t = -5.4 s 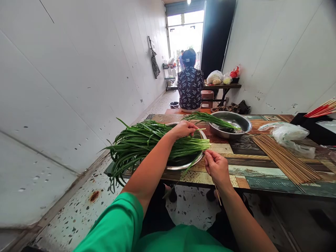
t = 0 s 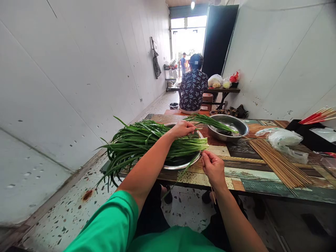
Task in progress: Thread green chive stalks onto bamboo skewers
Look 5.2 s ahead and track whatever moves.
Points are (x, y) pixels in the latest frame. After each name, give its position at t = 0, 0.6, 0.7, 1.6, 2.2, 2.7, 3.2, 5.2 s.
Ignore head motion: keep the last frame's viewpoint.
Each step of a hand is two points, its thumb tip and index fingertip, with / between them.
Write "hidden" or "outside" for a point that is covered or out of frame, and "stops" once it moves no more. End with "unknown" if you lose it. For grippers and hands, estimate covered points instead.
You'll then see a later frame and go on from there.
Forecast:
left hand: (195, 129)/(196, 133) (195, 129)/(197, 133) (196, 129)/(197, 133) (197, 132)/(199, 133) (195, 130)/(194, 135) (181, 135)/(183, 134) (194, 133)/(196, 133) (185, 133)/(184, 132)

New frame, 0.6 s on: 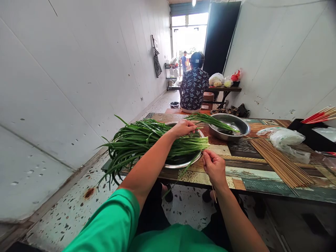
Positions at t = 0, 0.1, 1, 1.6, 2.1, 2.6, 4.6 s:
left hand: (197, 128)/(198, 132) (197, 128)/(198, 132) (198, 131)/(200, 132) (196, 129)/(195, 134) (182, 134)/(184, 133) (195, 132)/(197, 132) (186, 132)/(185, 131)

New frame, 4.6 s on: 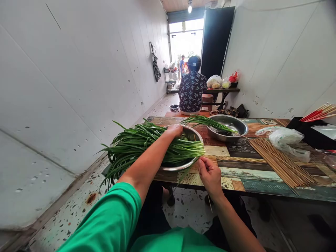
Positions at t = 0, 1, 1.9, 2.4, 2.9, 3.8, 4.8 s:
left hand: (184, 135)/(183, 134) (182, 138)/(184, 139) (197, 128)/(197, 129) (195, 124)/(196, 133) (196, 130)/(195, 136) (194, 132)/(196, 134) (191, 133)/(196, 133)

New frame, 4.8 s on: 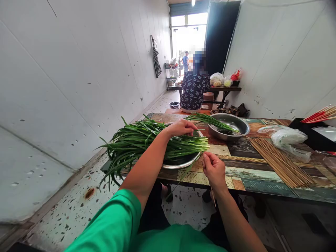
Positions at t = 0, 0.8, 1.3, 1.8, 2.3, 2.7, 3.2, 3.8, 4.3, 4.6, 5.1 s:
bamboo skewer threaded with chives: (201, 146) (201, 147) (197, 155) (198, 151) (201, 145) stops
left hand: (193, 131)/(198, 131) (184, 130)/(190, 132) (180, 135)/(183, 134) (182, 133)/(183, 134) (193, 130)/(197, 130) stops
right hand: (203, 154)/(200, 155) (202, 158)/(199, 157) (199, 167)/(194, 163) (201, 162)/(197, 160) (203, 153)/(201, 154) stops

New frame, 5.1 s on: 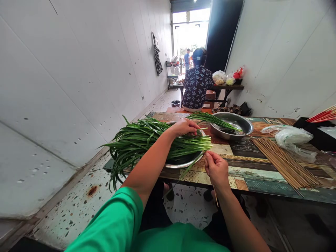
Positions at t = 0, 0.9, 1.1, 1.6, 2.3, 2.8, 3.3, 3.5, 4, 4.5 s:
bamboo skewer threaded with chives: (204, 146) (203, 145) (203, 145) (203, 146) (201, 152) (203, 150) (203, 144) stops
left hand: (196, 131)/(201, 130) (197, 131)/(201, 130) (197, 131)/(201, 130) (197, 132)/(203, 132) (184, 130)/(187, 130) (185, 127)/(186, 127) (199, 130)/(200, 129) stops
right hand: (205, 152)/(203, 153) (205, 152)/(203, 154) (205, 152)/(203, 154) (205, 153)/(203, 154) (202, 165)/(199, 162) (205, 159)/(201, 159) (205, 152)/(202, 154) stops

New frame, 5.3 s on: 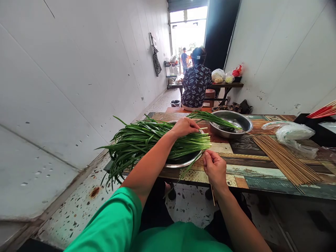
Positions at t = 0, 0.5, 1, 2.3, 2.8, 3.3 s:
left hand: (199, 132)/(201, 130) (197, 132)/(200, 133) (185, 134)/(186, 131) (196, 129)/(199, 129) (196, 129)/(199, 129) (197, 132)/(200, 131)
right hand: (205, 151)/(202, 154) (204, 154)/(201, 152) (204, 159)/(201, 157) (204, 151)/(201, 153) stops

